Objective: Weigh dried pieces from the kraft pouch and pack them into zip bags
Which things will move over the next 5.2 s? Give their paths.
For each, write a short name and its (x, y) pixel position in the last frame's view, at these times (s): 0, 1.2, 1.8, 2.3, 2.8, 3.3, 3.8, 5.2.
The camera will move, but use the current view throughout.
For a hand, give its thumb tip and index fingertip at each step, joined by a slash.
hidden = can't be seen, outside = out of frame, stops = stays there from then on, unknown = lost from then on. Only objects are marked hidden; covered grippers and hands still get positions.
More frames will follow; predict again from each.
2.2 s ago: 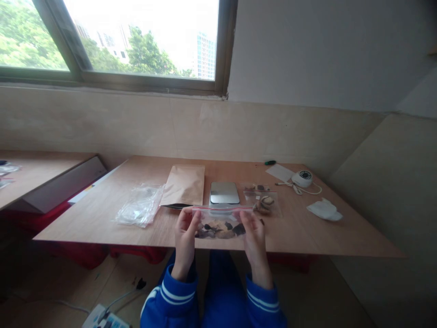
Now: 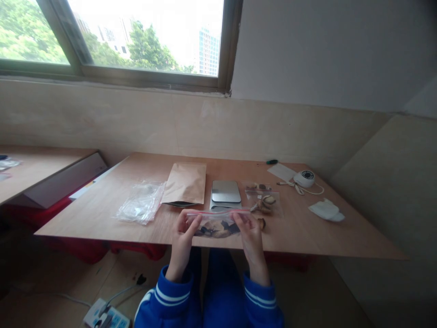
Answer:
filled clear zip bag with red seal: (217, 224) (214, 229) (215, 229) (213, 232) (214, 230) (214, 233) (209, 235) (205, 235)
left hand: (200, 216)/(198, 217) (201, 217)/(200, 219) (203, 217)/(202, 220) (208, 222)/(205, 220) (208, 222)/(205, 224) (209, 224)/(207, 221) (206, 223)/(204, 224) (203, 223)/(203, 225)
right hand: (234, 214)/(233, 214) (226, 220)/(225, 220) (229, 218)/(228, 222) (223, 227)/(218, 222) (224, 222)/(222, 227) (225, 223)/(220, 224) (216, 228)/(214, 228) (217, 220)/(212, 229)

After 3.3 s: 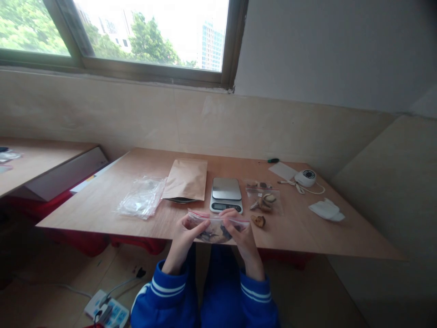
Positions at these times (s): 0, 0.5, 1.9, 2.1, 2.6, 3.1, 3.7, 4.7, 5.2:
filled clear zip bag with red seal: (216, 229) (210, 231) (206, 231) (207, 230) (206, 230) (245, 199) (270, 203) stops
left hand: (210, 220)/(208, 217) (207, 219)/(205, 220) (204, 219)/(204, 221) (198, 215)/(204, 222) (184, 209)/(196, 208) (172, 206)/(186, 202) (173, 198)/(181, 185) (182, 182)/(181, 180) (195, 191)/(195, 186)
right hand: (225, 220)/(221, 221) (217, 224)/(215, 225) (218, 217)/(212, 225) (221, 215)/(217, 226) (229, 213)/(213, 224) (251, 199)/(252, 196) (263, 207)/(268, 198) (228, 187)/(225, 183) (202, 199)/(193, 194)

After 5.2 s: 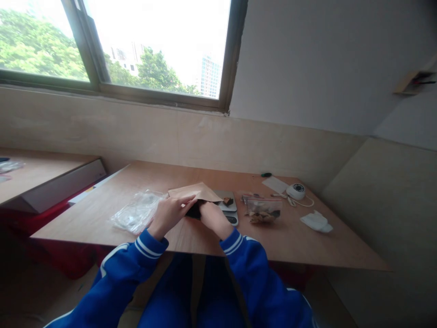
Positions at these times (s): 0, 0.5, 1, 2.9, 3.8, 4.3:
pale dried slices: hidden hidden hidden hidden (222, 183) (219, 192)
left hand: (194, 201)/(194, 196) (195, 200)/(195, 196) (189, 187)/(187, 187) (189, 197)/(189, 193) (184, 190)/(182, 189) (184, 194)/(184, 191)
right hand: (200, 209)/(191, 205) (197, 206)/(190, 203) (225, 193)/(224, 190) (185, 197)/(180, 194) (223, 189)/(225, 182) (215, 191)/(215, 192)

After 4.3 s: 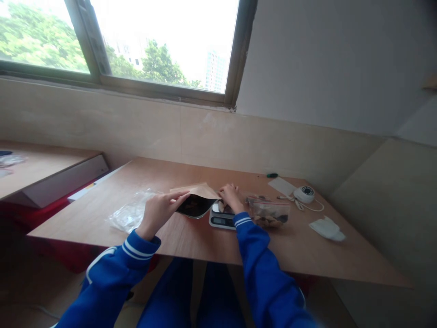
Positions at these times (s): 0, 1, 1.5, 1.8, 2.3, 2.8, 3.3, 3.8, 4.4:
left hand: (185, 196)/(185, 192) (185, 205)/(184, 199) (184, 208)/(183, 201) (185, 208)/(185, 202) (186, 209)/(185, 202) (188, 210)/(187, 203) (183, 208)/(183, 202) stops
right hand: (218, 191)/(218, 193) (193, 215)/(190, 207) unknown

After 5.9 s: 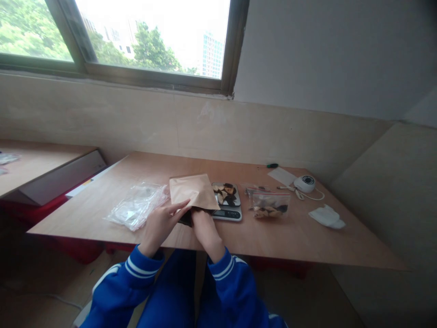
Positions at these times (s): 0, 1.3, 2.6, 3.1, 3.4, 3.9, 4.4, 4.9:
kraft paper pouch: (193, 193) (190, 195) (186, 186) stops
clear zip bag: hidden hidden (139, 205) (144, 203) (146, 203) (207, 202) (198, 207) (202, 210)
left hand: (187, 207)/(186, 200) (179, 208)/(179, 202) (174, 202)/(177, 197) unknown
right hand: (193, 212)/(185, 206) (240, 193)/(241, 194) (251, 215)/(246, 215) (246, 215)/(242, 216) (247, 215)/(242, 217) (208, 217)/(207, 219) (229, 198)/(233, 192) (231, 199)/(232, 194)

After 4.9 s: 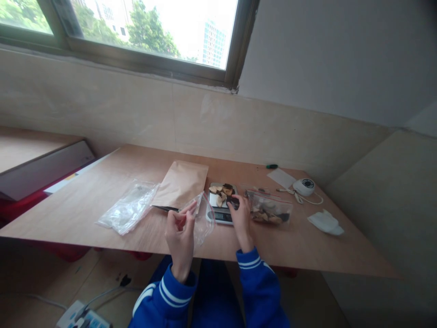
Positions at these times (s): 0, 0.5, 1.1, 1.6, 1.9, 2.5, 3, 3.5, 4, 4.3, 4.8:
clear zip bag: (201, 218) (205, 220) (200, 225) (196, 228) (196, 228) (193, 229) (188, 230) (193, 230) (188, 239) (188, 247) (192, 258)
round brown dried slice: hidden hidden hidden hidden hidden (225, 192) (225, 189) (213, 200) (200, 231) (199, 235) (198, 262)
handful of tan and dark dried slices: (222, 196) (222, 196) (216, 191) (215, 193) (215, 192) (195, 220) (187, 230) (192, 233) (186, 243) (186, 246) (189, 261)
pale dried slices: (214, 190) (214, 190) (213, 190) (213, 193) (214, 191) (198, 217) (189, 225) hidden hidden hidden hidden
left hand: (191, 212)/(187, 223) (195, 209)/(191, 219) (185, 214)/(184, 222) (182, 216)/(179, 225) (182, 216)/(180, 224) (180, 219)/(179, 225) (168, 222)/(168, 230) (179, 214)/(177, 221) (173, 214)/(170, 224) (172, 222)/(168, 232) (174, 225)/(172, 231)
right hand: (230, 202)/(231, 196) (224, 200)/(223, 194) (215, 196)/(213, 187) (213, 193)/(212, 191) (215, 189)/(213, 190) (204, 194)/(194, 194) (223, 191)/(223, 183) (205, 204)/(205, 191) (193, 238)/(186, 219) (191, 238)/(192, 211) (209, 229)/(204, 223)

